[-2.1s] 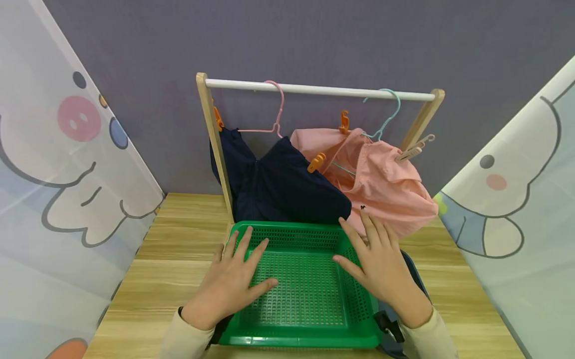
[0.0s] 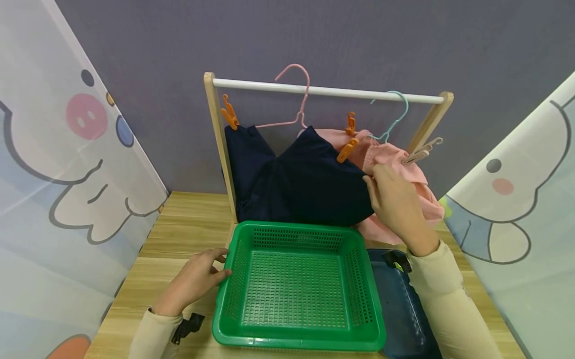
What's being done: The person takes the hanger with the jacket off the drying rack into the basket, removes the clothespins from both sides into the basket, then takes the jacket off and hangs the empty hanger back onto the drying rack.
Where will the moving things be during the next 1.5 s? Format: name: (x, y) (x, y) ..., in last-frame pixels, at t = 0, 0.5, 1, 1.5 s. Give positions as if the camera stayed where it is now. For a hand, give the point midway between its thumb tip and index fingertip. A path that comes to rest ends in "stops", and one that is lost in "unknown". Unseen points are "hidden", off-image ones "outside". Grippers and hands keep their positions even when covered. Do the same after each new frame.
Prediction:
navy blue jacket: (295, 183) (316, 188) (325, 195) (323, 194)
pink hanger: (299, 123) (329, 126) (344, 138) (338, 143)
orange clothespin: (347, 151) (384, 157) (405, 168) (405, 167)
orange clothespin: (230, 114) (247, 117) (244, 131) (237, 137)
left hand: (224, 267) (225, 267) (224, 226) (229, 152)
right hand: (371, 179) (407, 182) (426, 191) (427, 189)

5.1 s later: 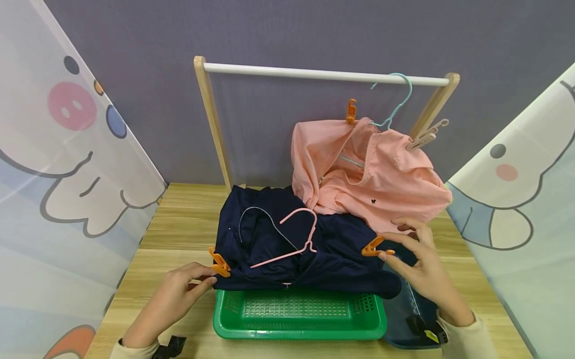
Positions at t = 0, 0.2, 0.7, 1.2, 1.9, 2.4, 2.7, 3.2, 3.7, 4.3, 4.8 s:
navy blue jacket: (301, 249) (301, 250) (301, 249) (301, 249) (301, 248) (285, 270) (317, 238) (313, 243) (309, 243) (321, 241) (297, 249)
pink hanger: (308, 248) (308, 249) (308, 248) (309, 248) (308, 245) (270, 258) (307, 241) stops
orange clothespin: (374, 248) (385, 246) (401, 247) (403, 251) (381, 256) stops
orange clothespin: (219, 263) (219, 263) (220, 263) (219, 264) (221, 261) (221, 260) (219, 259) (218, 253) (213, 249) (244, 261) (360, 236)
right hand: (387, 251) (395, 249) (405, 251) (407, 255) (373, 241) (255, 233) (217, 256) (211, 262) (208, 261) (240, 273) (362, 245)

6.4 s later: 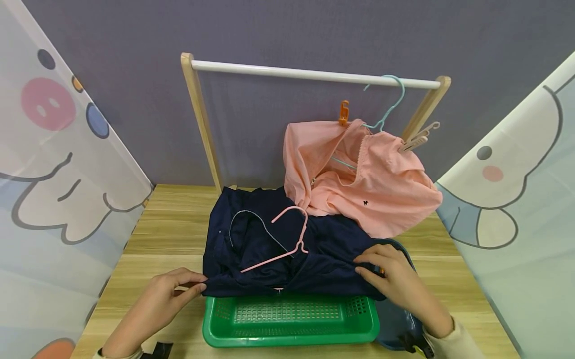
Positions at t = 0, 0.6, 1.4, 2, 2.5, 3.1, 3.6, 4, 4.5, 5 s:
navy blue jacket: (289, 253) (292, 252) (291, 253) (285, 249) (282, 245) (288, 243) (288, 244) (285, 254) (285, 250) (304, 251)
pink hanger: (300, 249) (298, 247) (295, 246) (284, 239) (253, 230) (239, 222) (235, 216) (255, 224) (296, 235) (339, 237)
left hand: (199, 292) (217, 284) (263, 255) (251, 247) (220, 241) (205, 238) (200, 234) (218, 238) (261, 243) (305, 244)
right hand: (358, 273) (352, 274) (350, 274) (320, 253) (354, 255) (369, 262) (362, 266) (354, 265) (336, 246) (368, 241)

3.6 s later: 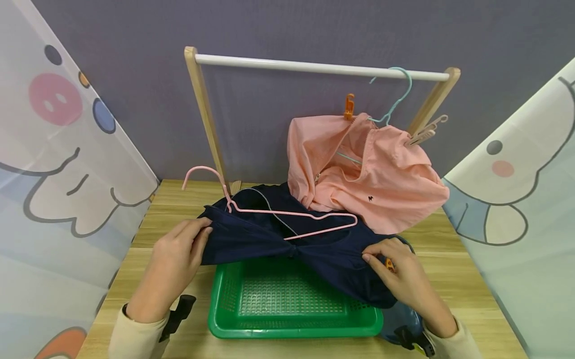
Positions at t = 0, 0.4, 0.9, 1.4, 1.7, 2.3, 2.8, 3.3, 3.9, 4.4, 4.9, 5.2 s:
navy blue jacket: (292, 239) (289, 249) (289, 246) (307, 246) (295, 224) (295, 249) stops
pink hanger: (239, 211) (259, 219) (299, 231) (343, 233) (361, 239) (398, 225) (352, 170) (298, 119) (250, 122) (243, 125) (233, 126) (233, 126)
left hand: (205, 229) (222, 233) (265, 238) (308, 240) (314, 249) (252, 254) (211, 275) (214, 281) stops
right hand: (366, 262) (358, 261) (340, 242) (372, 237) (397, 239) (443, 229) (394, 167) (334, 112) (281, 117) (277, 129) (320, 173) (340, 206)

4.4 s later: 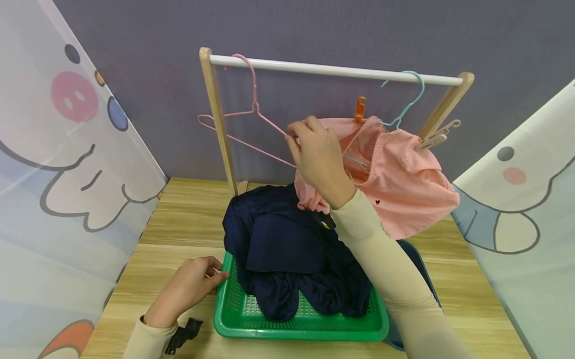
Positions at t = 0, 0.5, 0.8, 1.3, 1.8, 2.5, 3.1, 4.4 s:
right hand: (288, 130) (331, 175) (349, 208) (353, 225) (351, 222) (349, 241) (343, 276) (270, 223)

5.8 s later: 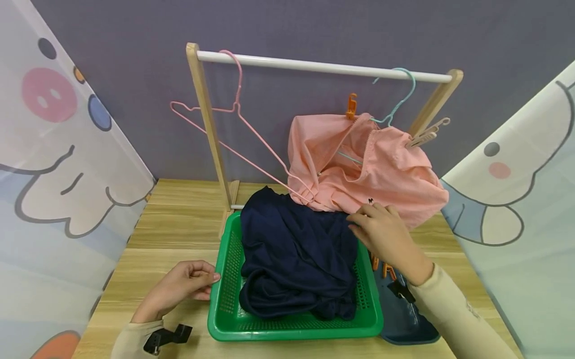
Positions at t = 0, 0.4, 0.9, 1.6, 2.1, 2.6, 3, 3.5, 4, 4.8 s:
right hand: (350, 227) (339, 217) (339, 219) (336, 264) (323, 239) (309, 220) (307, 217) (317, 226) (327, 270) (295, 214)

